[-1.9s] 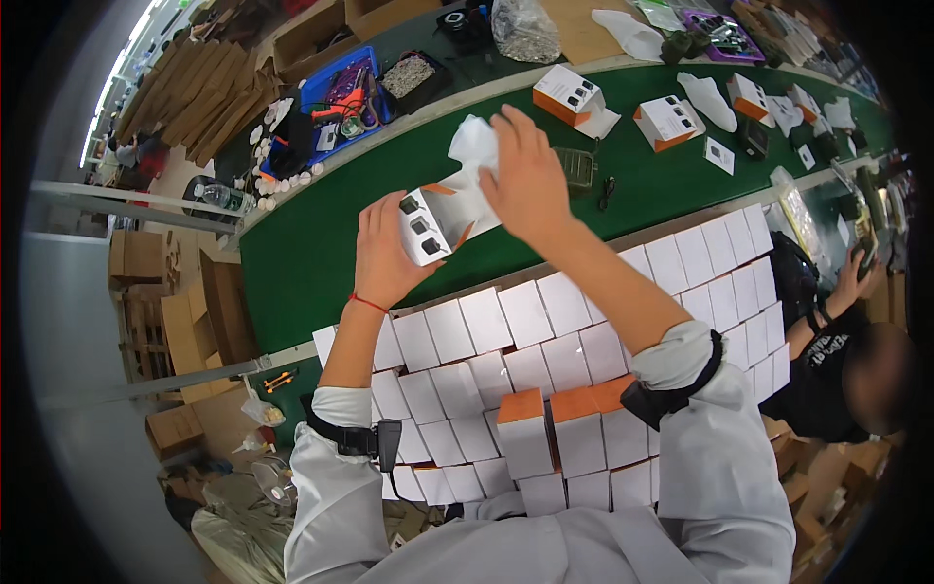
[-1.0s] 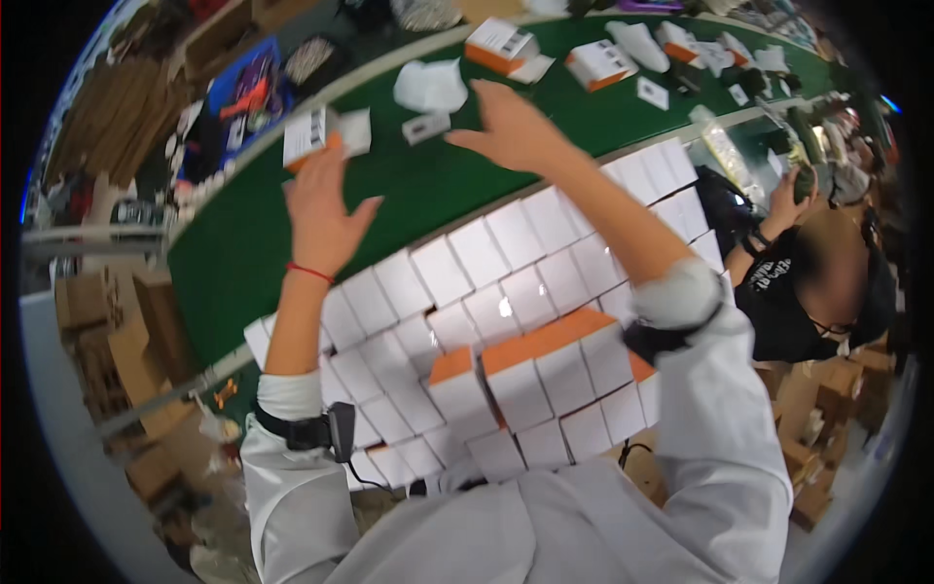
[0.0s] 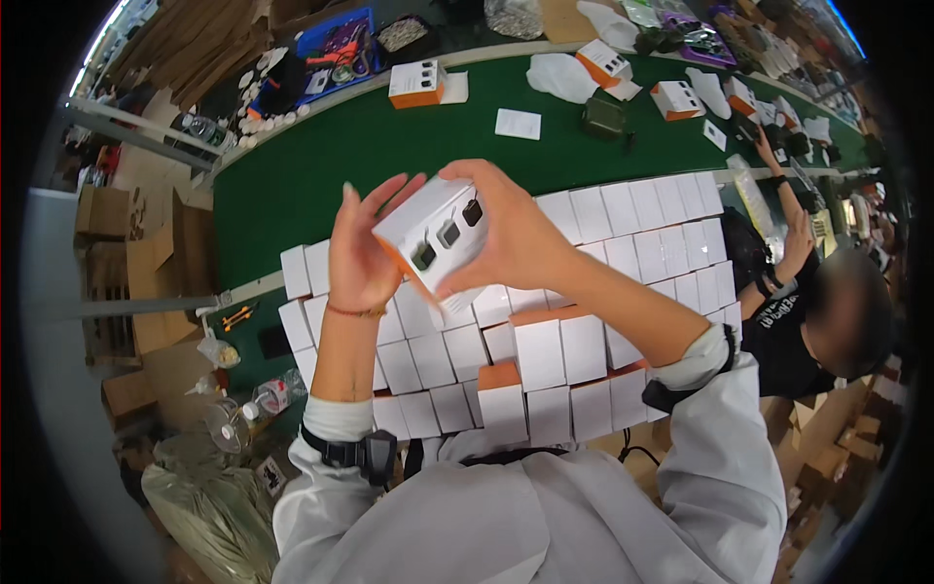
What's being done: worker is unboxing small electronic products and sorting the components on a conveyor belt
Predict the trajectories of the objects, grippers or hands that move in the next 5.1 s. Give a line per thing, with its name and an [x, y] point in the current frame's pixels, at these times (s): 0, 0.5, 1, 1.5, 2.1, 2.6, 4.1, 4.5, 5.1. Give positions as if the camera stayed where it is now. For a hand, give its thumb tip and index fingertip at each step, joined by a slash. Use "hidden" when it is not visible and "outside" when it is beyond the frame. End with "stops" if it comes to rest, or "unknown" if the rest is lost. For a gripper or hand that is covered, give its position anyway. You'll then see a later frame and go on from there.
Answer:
white and orange product box: [435, 237] [453, 236] [437, 239] [431, 243] [439, 148] [426, 155] [457, 103] stops
white and orange product box: [540, 350] [540, 350] [540, 350] [540, 350] [540, 350] [540, 350] [471, 247] [466, 235] [426, 185]
white foam sleeve: hidden hidden hidden hidden [462, 128] [530, 106] [579, 78] stops
left hand: [357, 195]/[403, 182] [468, 282]/[446, 193] [434, 281]/[459, 195] [432, 287]/[457, 207] [441, 184]/[420, 130] [434, 191]/[418, 137] [495, 269]/[439, 210] [483, 265]/[453, 185] [442, 223]/[404, 144]
right hand: [448, 300]/[435, 191] [493, 266]/[477, 223] [488, 253]/[442, 214] [494, 265]/[470, 231] [486, 127]/[493, 132] [493, 122]/[501, 112] [511, 256]/[504, 238] [484, 231]/[464, 186] [513, 137]/[494, 102]

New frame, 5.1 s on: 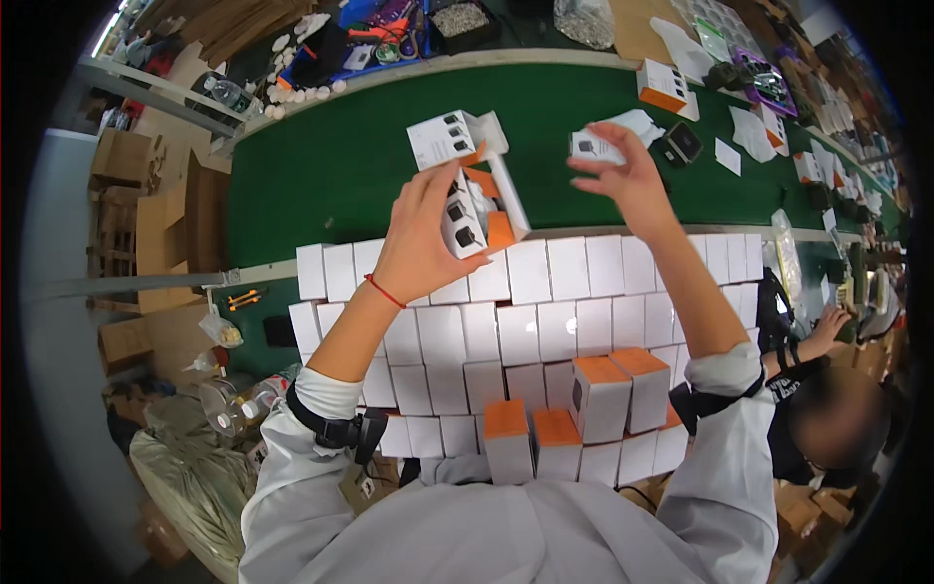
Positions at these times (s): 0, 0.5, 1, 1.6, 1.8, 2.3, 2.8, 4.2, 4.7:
white and orange product box: [474, 213] [526, 162] [520, 172] [466, 129] [420, 118] [593, 122] stops
white and orange product box: [508, 439] [508, 439] [508, 439] [508, 439] [508, 439] [508, 439] [490, 435] [455, 248] [488, 168]
white foam sleeve: hidden hidden [563, 168] [596, 162] [601, 168] [591, 181] [643, 180] stops
left hand: [486, 258]/[457, 162] [511, 195]/[511, 126] [500, 208]/[502, 149] [437, 173]/[428, 101] [427, 166]/[398, 111] [511, 369]/[516, 336] [500, 458]/[498, 388] [474, 290]/[443, 194] [472, 208]/[470, 135]
right hand: [583, 177]/[568, 130] [522, 140]/[517, 149] [581, 148]/[594, 151] [530, 161]/[541, 143] [553, 182]/[550, 165] [551, 218]/[559, 179] [529, 367]/[501, 287] [551, 212]/[536, 161] [526, 160]/[528, 158]

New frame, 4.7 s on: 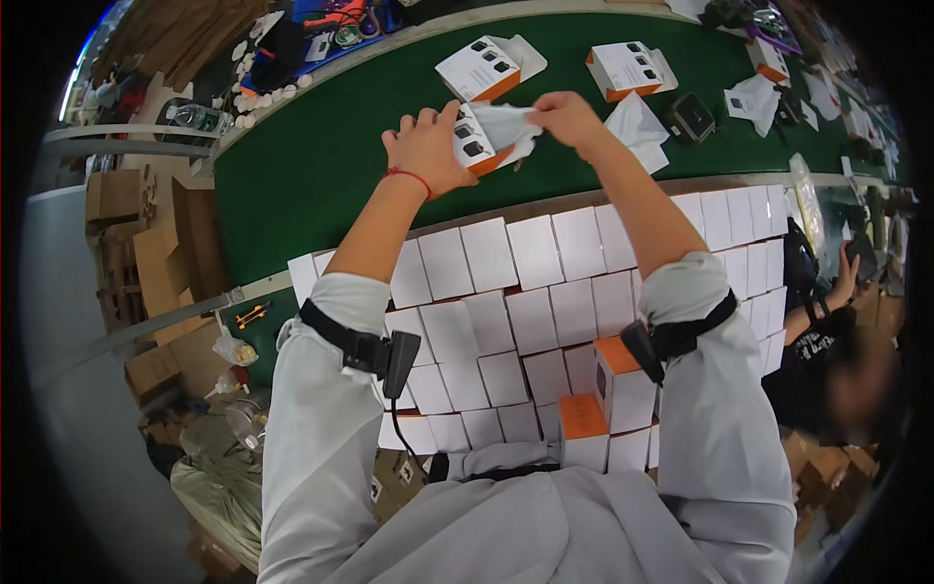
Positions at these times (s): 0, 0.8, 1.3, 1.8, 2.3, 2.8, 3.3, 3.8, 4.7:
white and orange product box: [476, 142] [428, 144] [376, 157] stops
white and orange product box: [625, 384] [625, 384] [625, 384] [555, 335] [492, 329] [496, 422] [470, 388] [493, 149] [451, 164]
white foam sleeve: [506, 124] [471, 113] [526, 104] stops
left hand: [467, 184]/[453, 104] [421, 181]/[410, 88] [628, 398]/[633, 315] [527, 300]/[526, 274] [514, 388]/[455, 284] [496, 458]/[519, 345] [470, 422]/[483, 311] [495, 173]/[468, 108] [456, 198]/[430, 120]
right hand: [521, 122]/[523, 120] [456, 130]/[472, 103] [633, 254]/[635, 194] [562, 400]/[565, 281] [526, 406]/[527, 341] [557, 414]/[477, 402] [531, 359]/[494, 346] [503, 128]/[514, 134] [479, 144]/[499, 99]

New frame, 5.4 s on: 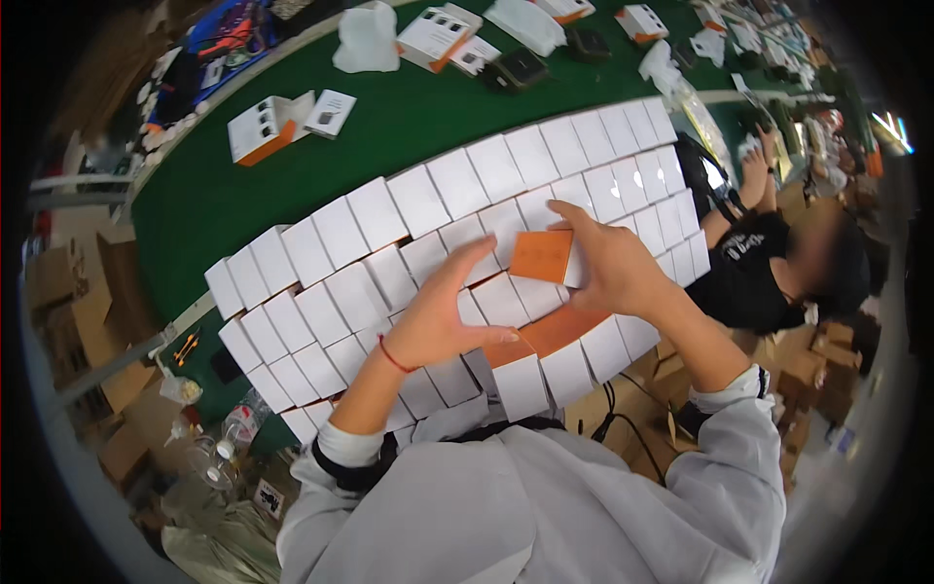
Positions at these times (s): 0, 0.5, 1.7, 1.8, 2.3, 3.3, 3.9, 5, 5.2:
white and orange product box: [547, 258] [419, 370] [345, 207] [351, 132] [383, 124] [272, 146] [319, 0] stops
white and orange product box: hidden hidden hidden hidden hidden hidden [625, 312] [449, 230] [425, 236]
white foam sleeve: hidden hidden hidden hidden [442, 99] [339, 85] [343, 12] stops
small white manual: hidden hidden hidden hidden hidden [306, 113] hidden outside outside
left hand: [502, 333]/[497, 244] [438, 393]/[446, 259] [389, 257]/[341, 162] [383, 180]/[338, 111] [396, 170]/[364, 118] [299, 195]/[257, 132] [477, 385]/[465, 318] [459, 266]/[438, 183] [438, 269]/[407, 197]
right hand: [564, 298]/[556, 218] [492, 341]/[432, 316] [382, 209]/[401, 204] [352, 134]/[363, 144] [459, 88]/[479, 84] [332, 130]/[337, 111] [628, 305]/[656, 266] [470, 241]/[460, 167] [440, 241]/[425, 175]

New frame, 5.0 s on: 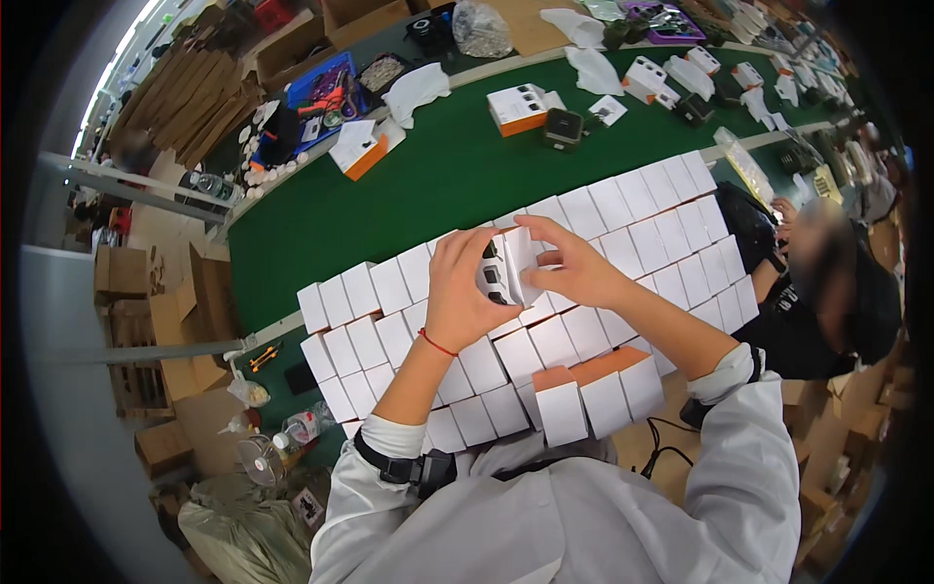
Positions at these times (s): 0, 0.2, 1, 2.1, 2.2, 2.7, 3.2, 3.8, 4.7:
white and orange product box: [508, 269] [487, 273] [444, 242] [413, 190] [429, 187] [428, 201] [395, 184] [361, 164] [361, 164]
white and orange product box: [559, 406] [559, 406] [559, 406] [559, 406] [559, 406] [559, 406] [559, 406] [559, 406] [492, 310]
white and orange product box: [601, 396] [601, 396] [601, 396] [601, 396] [601, 396] [601, 396] [601, 396] [601, 396] [535, 288]
white and orange product box: [638, 383] [638, 383] [638, 383] [638, 383] [638, 383] [638, 383] [638, 383] [638, 383] [575, 275]
white foam sleeve: hidden hidden hidden [480, 134] [461, 132] [463, 115] [395, 139] [463, 107] [463, 107]
left hand: [516, 301]/[499, 230] [499, 304]/[475, 240] [462, 288]/[435, 222] [421, 233]/[412, 173] [432, 231]/[420, 171] [438, 243]/[426, 188] [409, 232]/[394, 173] [452, 234]/[448, 187] [486, 349]/[474, 267]
right hand: [526, 280]/[519, 220] [501, 279]/[491, 226] [512, 220]/[492, 183] [514, 140]/[512, 138] [502, 142]/[498, 139] [454, 163]/[454, 144] [434, 188]/[438, 167] [490, 177]/[495, 143] [593, 299]/[558, 230]

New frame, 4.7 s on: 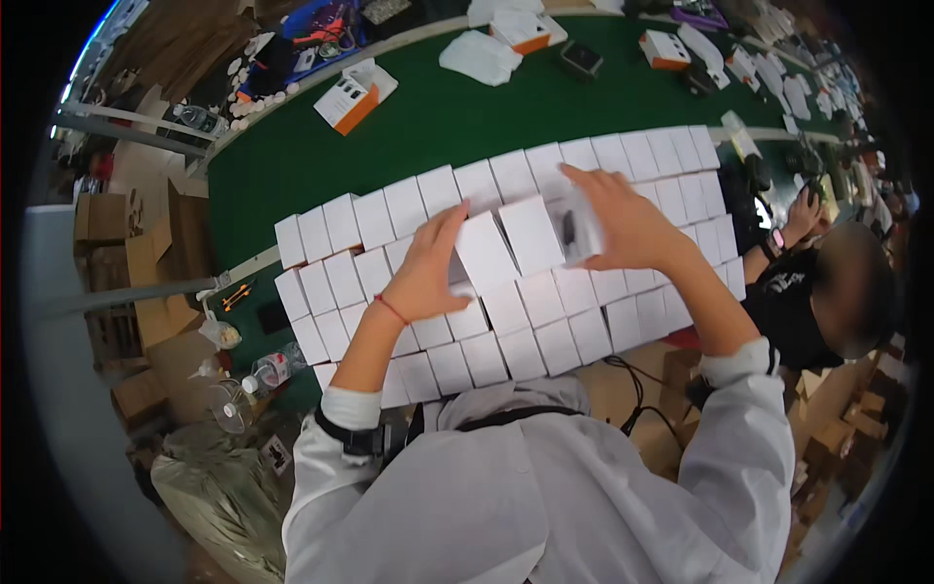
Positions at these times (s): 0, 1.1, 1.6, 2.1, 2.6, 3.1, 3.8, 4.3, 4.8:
white and orange product box: [483, 253] [429, 190] [430, 187] [434, 89] [481, 117] [468, 117] [435, 107] [382, 81] [382, 81]
white and orange product box: [531, 235] [490, 262] [490, 262] [490, 262] [490, 262] [490, 262] [490, 262] [490, 262] [492, 254]
white and orange product box: [575, 226] [534, 243] [534, 243] [534, 243] [534, 243] [534, 243] [534, 243] [534, 243] [549, 225]
white foam sleeve: hidden hidden hidden hidden hidden [548, 90] [473, 93] [575, 80] [591, 65]
left hand: [473, 293]/[470, 205] [435, 228]/[444, 148] [456, 228]/[474, 149] [450, 131]/[440, 54] [479, 155]/[468, 95] [460, 157]/[459, 102] [436, 160]/[422, 90] [529, 266]/[504, 172] [512, 294]/[481, 208]
right hand: [591, 254]/[564, 177] [480, 222]/[441, 177] [494, 208]/[459, 166] [461, 90]/[460, 94] [490, 132]/[487, 131] [531, 117]/[534, 105] [466, 113]/[482, 92] [578, 110]/[596, 87] [553, 264]/[555, 189]

